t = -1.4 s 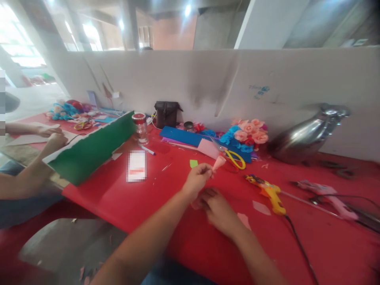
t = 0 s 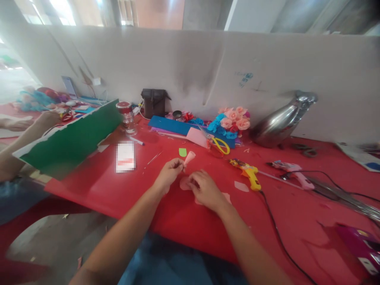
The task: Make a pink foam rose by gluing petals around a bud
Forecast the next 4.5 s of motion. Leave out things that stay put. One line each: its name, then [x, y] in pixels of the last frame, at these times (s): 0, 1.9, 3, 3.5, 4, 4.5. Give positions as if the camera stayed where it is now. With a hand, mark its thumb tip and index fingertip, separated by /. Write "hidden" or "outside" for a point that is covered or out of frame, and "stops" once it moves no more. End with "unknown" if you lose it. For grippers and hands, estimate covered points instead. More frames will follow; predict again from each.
pink foam rose bud: [189, 158] [192, 163] [201, 171] [201, 168] [201, 167] [186, 186]
left hand: [184, 166]/[186, 168] [191, 168]/[192, 170] [198, 177]/[196, 179] [198, 176]/[195, 178] [198, 177]/[196, 177] [201, 192]/[202, 191]

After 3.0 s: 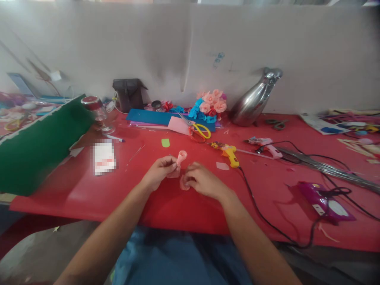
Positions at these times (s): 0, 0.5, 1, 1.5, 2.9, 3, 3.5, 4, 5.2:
pink foam rose bud: [181, 158] [180, 155] [181, 154] [169, 174] [175, 145] [176, 145] [182, 149] stops
pink foam petal: [185, 183] [184, 182] [184, 183] [185, 179] [193, 154] [192, 154] [189, 157] stops
yellow hot glue gun: [230, 153] [230, 153] [230, 153] [230, 153] [230, 153] [230, 153] [230, 151] [236, 142] [211, 156]
left hand: [179, 164]/[177, 167] [178, 163]/[176, 166] [178, 164]/[177, 165] [184, 177]/[185, 177] [192, 151]/[192, 155] [192, 151]/[191, 154] [187, 154]/[186, 155] [185, 156]/[185, 157] [184, 156]/[187, 156]
right hand: [187, 182]/[185, 188] [187, 181]/[186, 187] [188, 182]/[185, 189] [190, 171]/[190, 174] [194, 153]/[194, 153] [197, 152]/[196, 153] [231, 158]/[232, 159] [232, 146]/[232, 142] [206, 160]/[202, 152]

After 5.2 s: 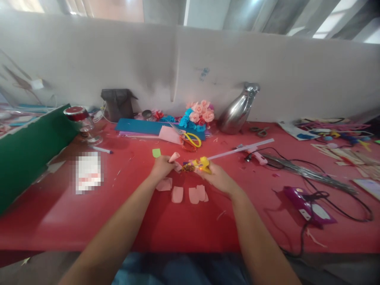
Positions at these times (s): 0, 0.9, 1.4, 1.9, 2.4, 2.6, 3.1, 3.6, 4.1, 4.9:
pink foam rose bud: [174, 158] [174, 158] [174, 159] [175, 159] [175, 150] [176, 150] [177, 148] [178, 149] [183, 148] [186, 153]
pink foam petal: [178, 167] [178, 167] [179, 167] [185, 168] [193, 153] [197, 150] stops
yellow hot glue gun: [202, 165] [205, 164] [209, 160] [243, 170] stops
left hand: [175, 165]/[178, 166] [176, 167]/[178, 167] [176, 166]/[176, 167] [183, 168]/[182, 158] [182, 158]/[179, 156] [178, 154]/[181, 156] [183, 154]/[186, 160] [178, 153]/[181, 158] [183, 155]/[185, 160] [185, 159]/[187, 160]
right hand: [197, 170]/[193, 162] [199, 168]/[195, 160] [203, 163]/[202, 161] [194, 165]/[193, 160] [195, 149]/[192, 151] [202, 147]/[198, 147] [203, 147]/[198, 149] stops

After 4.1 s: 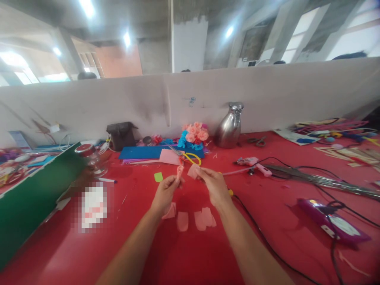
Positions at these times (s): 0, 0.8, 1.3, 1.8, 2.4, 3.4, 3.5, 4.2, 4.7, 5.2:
pink foam rose bud: [180, 171] [184, 176] [180, 172] [182, 173] [182, 173] [181, 172] [180, 173] [184, 176] [185, 179] [186, 179]
pink foam petal: [194, 171] [193, 171] [191, 172] [188, 172] [186, 174] hidden hidden hidden hidden hidden
left hand: [180, 178]/[184, 182] [183, 182]/[186, 182] [182, 179]/[184, 180] [184, 181]/[185, 182] [184, 181]/[186, 182] [182, 180]/[183, 178] [182, 180]/[183, 178] [184, 183]/[185, 180] stops
right hand: [197, 168]/[194, 170] [196, 169]/[194, 172] [194, 169]/[191, 174] [190, 171]/[186, 174] [188, 172]/[182, 174] [183, 178]/[179, 176] [183, 178]/[180, 177] [181, 183]/[181, 181] [181, 184]/[182, 184] [180, 186]/[182, 184]

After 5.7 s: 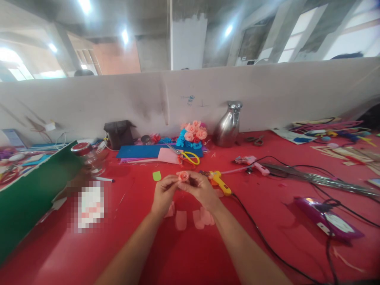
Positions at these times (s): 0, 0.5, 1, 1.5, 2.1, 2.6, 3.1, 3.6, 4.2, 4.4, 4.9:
pink foam rose bud: [183, 177] [186, 179] [185, 180] [182, 170] [182, 170] [179, 177] [181, 172] [180, 170] [181, 169] [180, 170] [178, 173]

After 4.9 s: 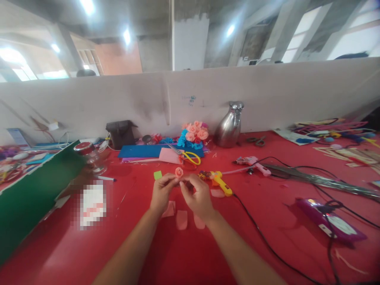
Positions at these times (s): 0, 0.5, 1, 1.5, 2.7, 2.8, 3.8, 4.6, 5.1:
pink foam rose bud: [179, 173] [175, 173] [170, 168] [170, 169] [180, 206] [180, 206] [183, 182] [187, 178] [197, 172]
yellow hot glue gun: [218, 180] [218, 180] [217, 179] [206, 177] [210, 176] [210, 176] [217, 174] stops
left hand: [179, 180]/[180, 179] [177, 177]/[177, 179] [172, 174]/[171, 178] [172, 176]/[170, 178] [180, 218]/[181, 217] [179, 218]/[180, 217] [185, 184]/[186, 188] [186, 185]/[189, 177] [180, 182]/[179, 183]
right hand: [182, 183]/[179, 182] [200, 171]/[197, 169] [222, 187]/[222, 185] [207, 180]/[204, 179] [203, 176]/[206, 174] [203, 176]/[206, 174] [198, 180]/[199, 174] [193, 178]/[195, 179] [201, 170]/[203, 173]

